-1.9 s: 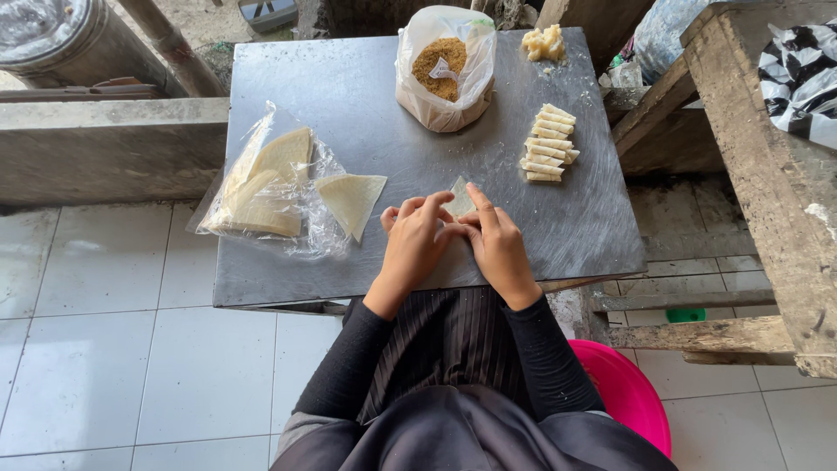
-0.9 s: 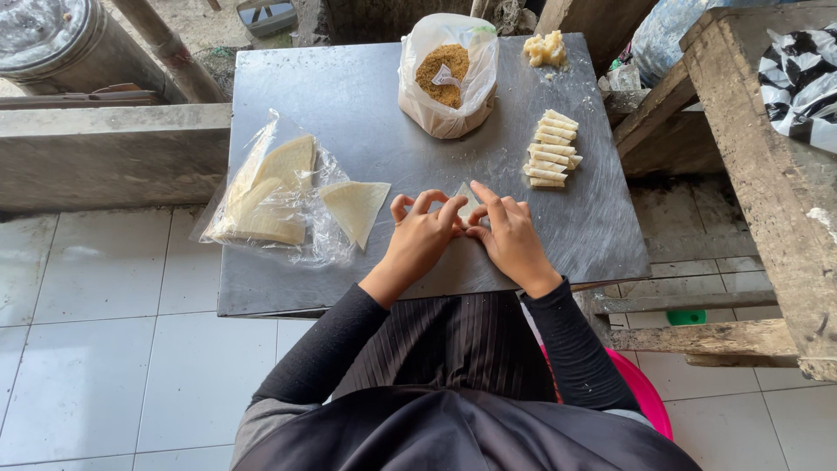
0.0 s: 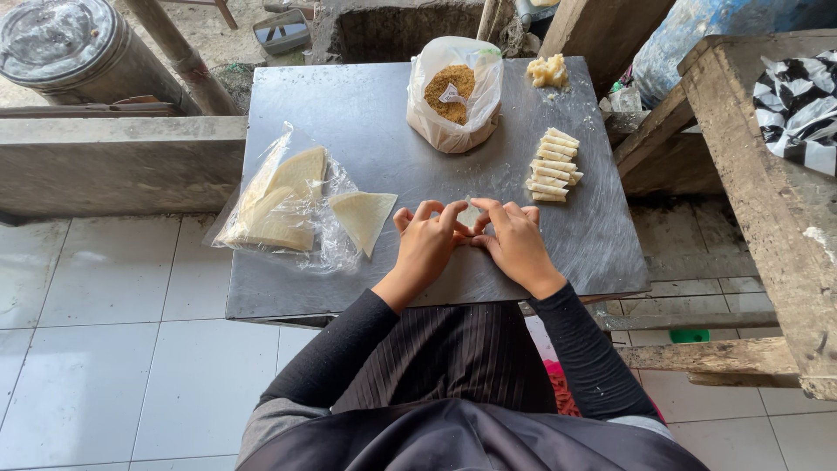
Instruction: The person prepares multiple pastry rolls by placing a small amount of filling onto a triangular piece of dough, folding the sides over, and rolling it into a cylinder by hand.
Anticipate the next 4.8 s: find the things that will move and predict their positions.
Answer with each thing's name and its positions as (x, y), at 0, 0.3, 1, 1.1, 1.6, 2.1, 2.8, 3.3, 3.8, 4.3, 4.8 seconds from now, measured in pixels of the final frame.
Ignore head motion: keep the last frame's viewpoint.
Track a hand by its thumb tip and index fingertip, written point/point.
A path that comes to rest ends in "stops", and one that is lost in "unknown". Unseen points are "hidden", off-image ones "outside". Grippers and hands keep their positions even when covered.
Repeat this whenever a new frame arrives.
triangular pastry wrapper rolled around filling: (468, 221) (469, 215) (468, 213) (468, 215) (473, 213) (470, 205) (467, 188) (463, 184) (462, 174) (492, 150) (517, 145)
left hand: (463, 231)/(463, 204) (467, 222)/(456, 199) (463, 222)/(459, 202) (463, 217)/(452, 195) (464, 218)/(468, 197) (461, 205)/(461, 193) (461, 173)/(447, 152) (462, 166)/(451, 141) (456, 176)/(459, 147) (460, 175)/(454, 141) (355, 213)/(339, 176)
right hand: (473, 235)/(472, 201) (476, 224)/(478, 200) (476, 222)/(476, 197) (479, 216)/(480, 193) (478, 220)/(475, 193) (475, 208)/(481, 174) (470, 174)/(475, 149) (471, 187)/(469, 155) (470, 179)/(468, 145) (501, 155)/(506, 124) (561, 154)/(560, 130)

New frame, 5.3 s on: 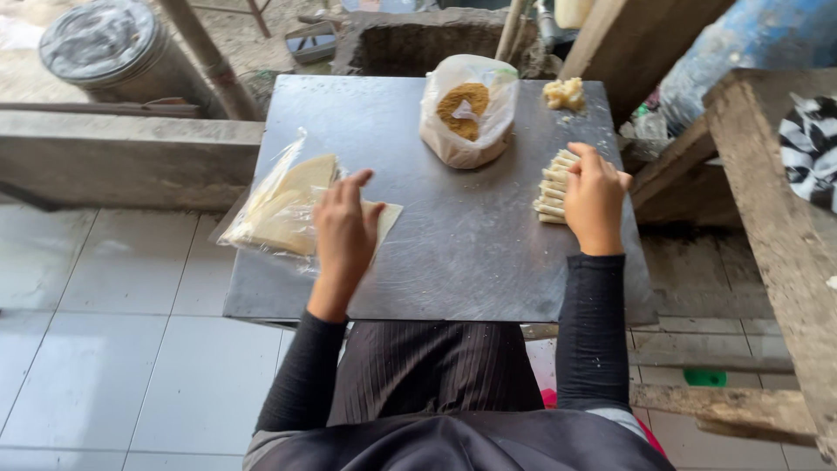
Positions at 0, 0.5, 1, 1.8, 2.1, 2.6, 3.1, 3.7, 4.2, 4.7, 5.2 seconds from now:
triangular pastry wrapper rolled around filling: (548, 159) (571, 155) (494, 202) (477, 214) stops
left hand: (389, 205)/(373, 172) (558, 168)/(559, 132) (475, 208)/(497, 172) (462, 230)/(489, 203) (460, 225)/(487, 198) (459, 228)/(486, 200) (461, 227)/(486, 201) (464, 239)/(488, 215) (465, 238)/(488, 213) (463, 231)/(477, 198) (473, 220)/(456, 193)
right hand: (575, 170)/(573, 147) (577, 159)/(580, 131) (503, 183)/(502, 154) (596, 124)/(569, 109) (593, 124)/(565, 116) (586, 109)/(564, 99) (586, 118)/(562, 104) (522, 196)/(481, 185) (494, 206)/(471, 193) (485, 233)/(487, 194) (479, 221)/(492, 175)

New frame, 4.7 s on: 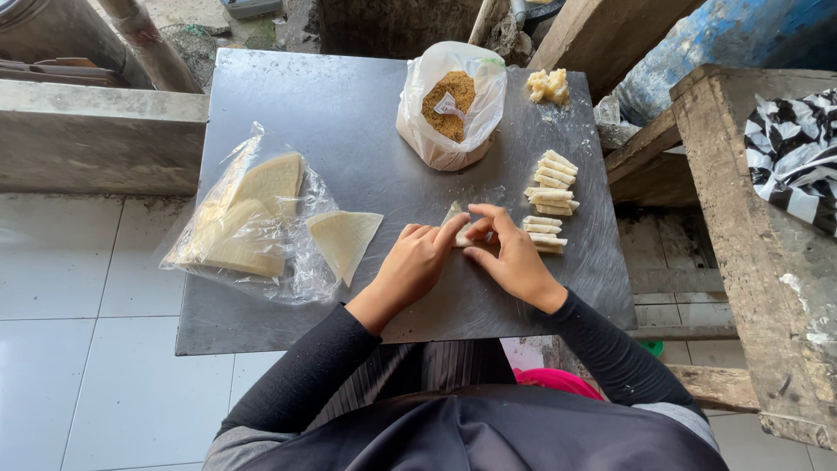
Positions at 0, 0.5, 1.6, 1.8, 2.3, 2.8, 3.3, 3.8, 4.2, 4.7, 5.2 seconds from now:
triangular pastry wrapper rolled around filling: (459, 229) (456, 225) (458, 226) (456, 232) (455, 223) (451, 241) (449, 234) (446, 228) (517, 206) (491, 196) (485, 181)
left hand: (446, 247)/(463, 213) (457, 235)/(439, 206) (452, 227)/(463, 208) (450, 230)/(460, 212) (451, 224)/(458, 205) (442, 244)/(446, 216) (439, 218)/(426, 176) (435, 198)/(420, 161) (372, 211)/(357, 179) (488, 201)/(484, 163) (476, 186)/(462, 149)
right hand: (470, 248)/(472, 207) (463, 235)/(476, 186) (465, 226)/(472, 185) (464, 232)/(470, 190) (462, 223)/(471, 187) (461, 244)/(468, 208) (450, 215)/(473, 182) (457, 231)/(460, 190) (523, 215)/(529, 177) (504, 194)/(513, 155) (499, 203)/(507, 165)

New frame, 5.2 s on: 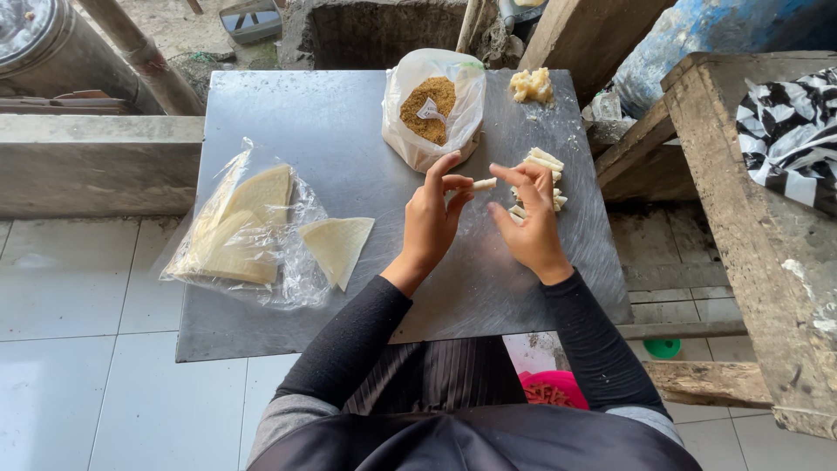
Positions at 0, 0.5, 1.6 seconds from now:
triangular pastry wrapper rolled around filling: (480, 184) (473, 185) (538, 199)
left hand: (470, 190)/(453, 155) (471, 188)/(451, 154) (379, 214)/(348, 183)
right hand: (493, 206)/(497, 168) (503, 208)/(479, 180) (560, 192)/(564, 173)

